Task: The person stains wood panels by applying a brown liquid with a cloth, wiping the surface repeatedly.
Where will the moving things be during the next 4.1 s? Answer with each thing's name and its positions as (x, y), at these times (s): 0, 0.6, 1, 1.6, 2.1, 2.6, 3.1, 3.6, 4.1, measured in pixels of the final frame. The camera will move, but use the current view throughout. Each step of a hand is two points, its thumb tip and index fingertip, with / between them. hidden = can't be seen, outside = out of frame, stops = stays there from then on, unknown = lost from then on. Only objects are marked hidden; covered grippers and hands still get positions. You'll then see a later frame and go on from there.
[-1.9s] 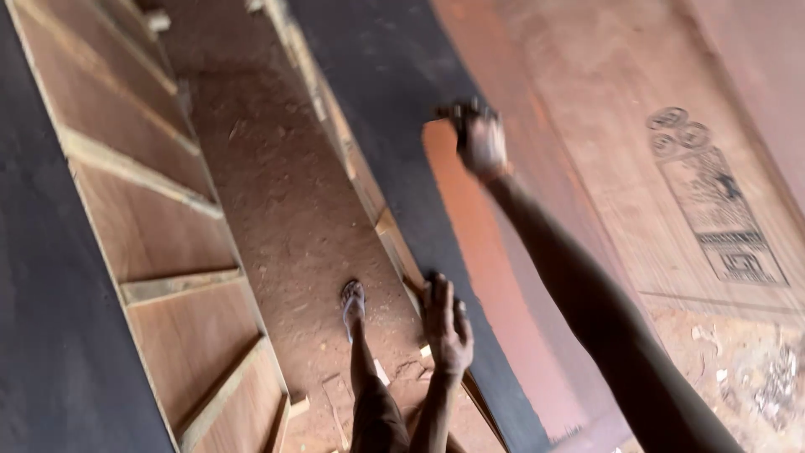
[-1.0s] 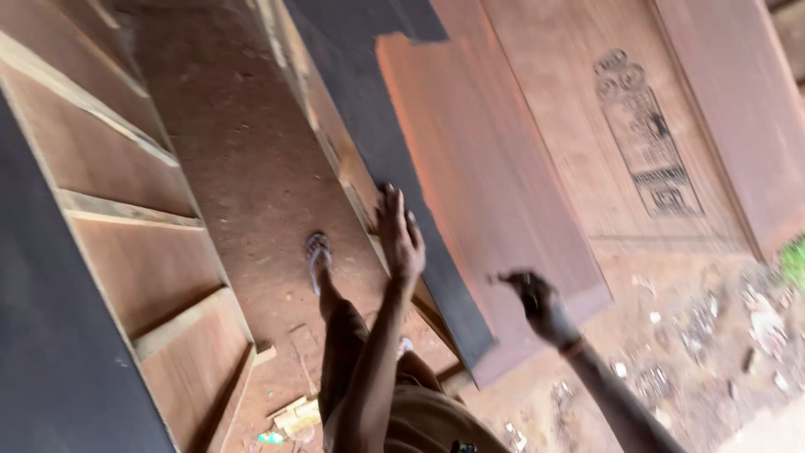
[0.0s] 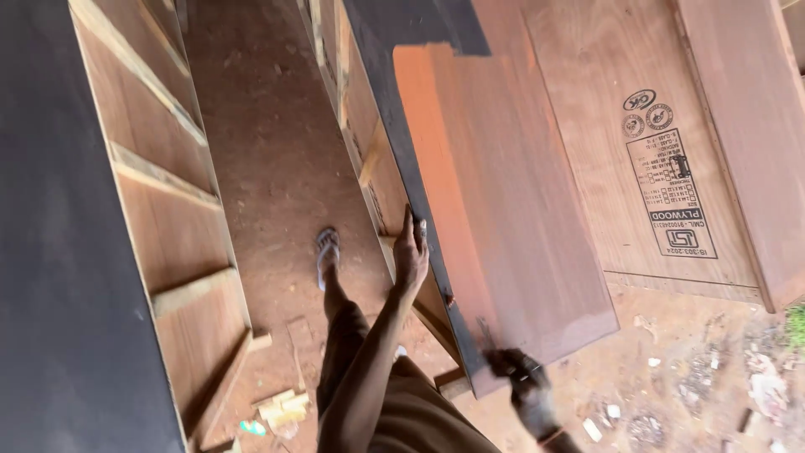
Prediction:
small flat putty scraper: (498, 360) (408, 19) (469, 293) (518, 333) (561, 320) (533, 352) (501, 336) (402, 67) (390, 114)
left hand: (422, 223)/(408, 203) (417, 221)/(410, 205) (419, 222)/(410, 206) (419, 218)/(416, 213) (417, 218)/(413, 209) (414, 218)/(412, 212) (415, 224)/(412, 218) (424, 265)/(421, 241) (416, 262)/(424, 241)
right hand: (512, 361)/(498, 348) (424, 32)/(405, 24) (496, 288)/(467, 279) (517, 357)/(514, 333) (559, 331)/(551, 319) (539, 359)/(526, 345) (506, 341)/(501, 330) (409, 85)/(397, 70) (394, 112)/(376, 105)

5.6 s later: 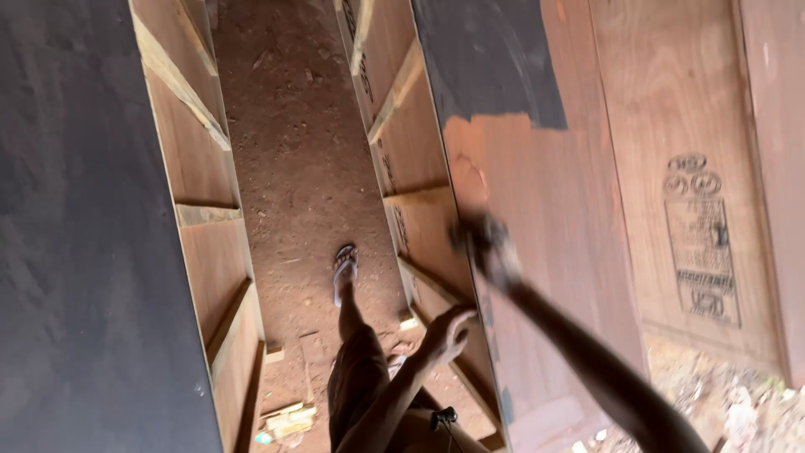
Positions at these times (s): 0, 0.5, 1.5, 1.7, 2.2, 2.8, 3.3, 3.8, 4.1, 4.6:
small flat putty scraper: (465, 232) (465, 123) (489, 398) (507, 301) (519, 428) (520, 327) (539, 357) (533, 351) (518, 363) (458, 257)
left hand: (467, 332)/(477, 309) (469, 332)/(478, 306) (449, 313)/(473, 303) (448, 316)/(471, 302) (455, 321)/(473, 299) (450, 314)/(471, 301) (435, 261)/(451, 253) (500, 79)/(518, 82) (537, 20)/(546, 17) (531, 6)/(537, 8)
right hand: (481, 237)/(464, 226) (481, 142)/(464, 132) (486, 408)/(480, 396) (512, 311)/(494, 297) (541, 441)/(521, 423) (529, 337)/(522, 322) (535, 366)/(536, 346) (528, 361)/(540, 344) (514, 365)/(526, 358) (454, 252)/(467, 246)

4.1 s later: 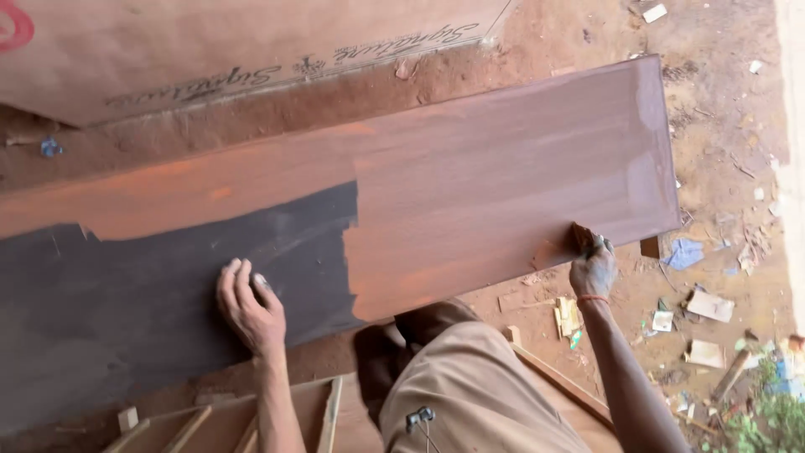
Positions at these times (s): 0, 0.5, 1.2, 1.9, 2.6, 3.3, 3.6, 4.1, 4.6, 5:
small flat putty scraper: (582, 239) (480, 310) (202, 296) outside outside (145, 228) (310, 220) outside (182, 209) (115, 218)
left hand: (247, 270)/(241, 258) (236, 283)/(233, 269) (22, 366)/outside outside outside outside (10, 359)/outside (4, 357)/outside (6, 359)/outside (12, 355)/outside
right hand: (583, 245)/(578, 228) (474, 311)/(468, 296) (211, 293)/(206, 276) outside outside (172, 230)/(153, 249) (320, 230)/(297, 238) outside (176, 211)/(169, 222) (125, 235)/(111, 249)

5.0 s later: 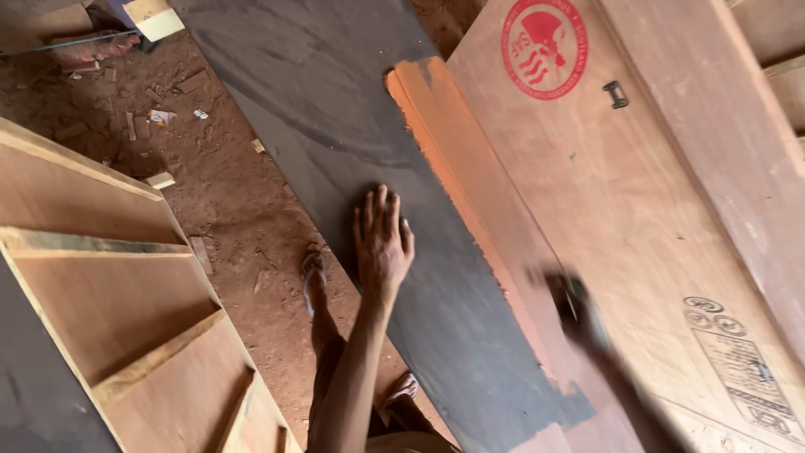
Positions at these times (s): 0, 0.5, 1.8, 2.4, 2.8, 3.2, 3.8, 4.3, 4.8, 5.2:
small flat putty scraper: (545, 277) (401, 121) (446, 167) (528, 302) (348, 59) (499, 317) (446, 197) (406, 197) (541, 397) (360, 72)
left hand: (400, 220)/(391, 192) (396, 218)/(386, 190) (400, 212)/(388, 189) (400, 214)/(387, 190) (394, 210)/(381, 185) (390, 215)/(379, 189) (377, 213)/(363, 187) (367, 222)/(348, 190) (379, 218)/(362, 192) (378, 214)/(360, 189)
right hand: (523, 278)/(506, 269) (419, 135)/(402, 122) (471, 186)/(457, 181) (539, 326)/(525, 317) (363, 60)/(347, 59) (510, 301)/(495, 295) (451, 211)/(440, 203) (421, 203)/(406, 200) (538, 406)/(523, 394) (371, 92)/(354, 86)

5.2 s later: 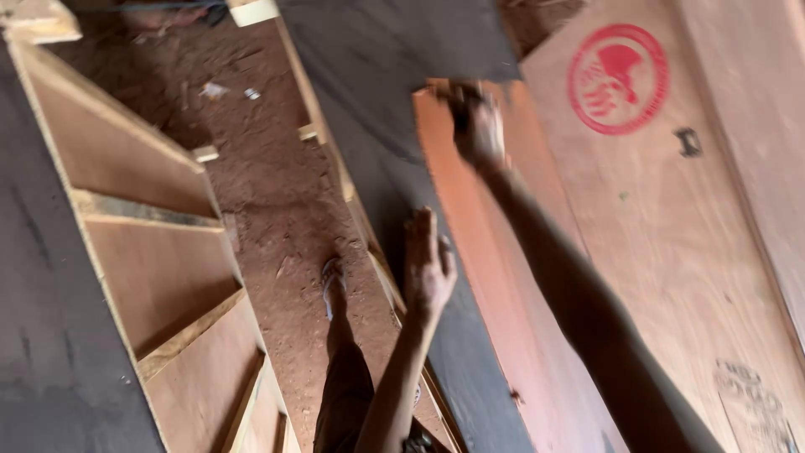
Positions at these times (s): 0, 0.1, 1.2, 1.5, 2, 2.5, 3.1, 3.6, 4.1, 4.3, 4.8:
small flat putty scraper: (448, 93) (418, 64) (458, 185) (380, 91) outside (499, 262) (457, 221) outside (420, 103) (406, 117) (392, 76)
left hand: (442, 239)/(429, 211) (440, 234)/(426, 207) (436, 287)/(434, 266) (432, 288)/(433, 264) (415, 285)/(385, 268) (416, 288)/(388, 270) (418, 288)/(391, 270) (416, 285)/(389, 270) (424, 287)/(405, 262) stops
right hand: (455, 115)/(439, 106) (430, 74)/(416, 66) (480, 206)/(460, 195) (399, 94)/(379, 93) (552, 452)/(538, 442) (504, 292)/(487, 280) (484, 236)/(467, 228) outside (431, 120)/(419, 111) (435, 150)/(421, 126) (405, 84)/(387, 79)

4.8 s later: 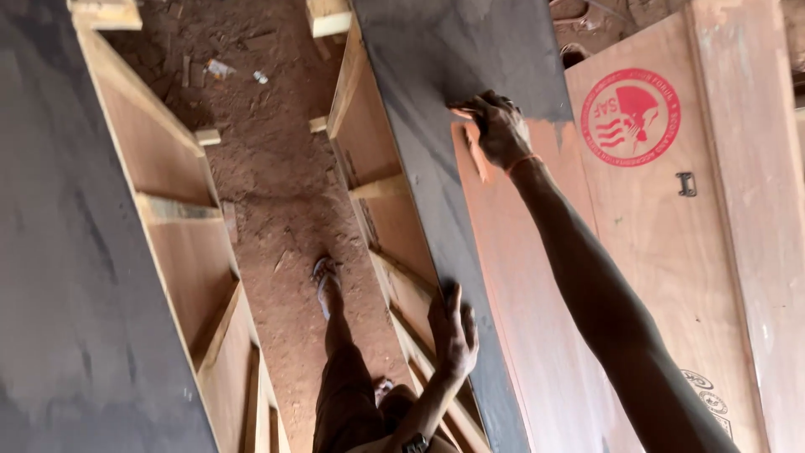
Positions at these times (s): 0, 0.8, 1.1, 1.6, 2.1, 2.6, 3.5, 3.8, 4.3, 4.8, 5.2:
small flat putty scraper: (465, 109) outside (590, 422) outside (568, 393) outside (592, 391) outside (585, 366) outside (614, 376)
left hand: (470, 311)/(453, 287) (501, 365)/(491, 346) (513, 386)/(508, 366) (517, 391)/(511, 373) (509, 385)/(504, 367) (506, 382)/(501, 365) (511, 391)/(505, 374) (512, 388)/(507, 370) stops
right hand: (478, 119)/(460, 111) outside (602, 430)/(588, 415) outside (599, 411)/(575, 401) outside (613, 410)/(593, 398) outside (601, 381)/(581, 376) outside (624, 391)/(610, 378)

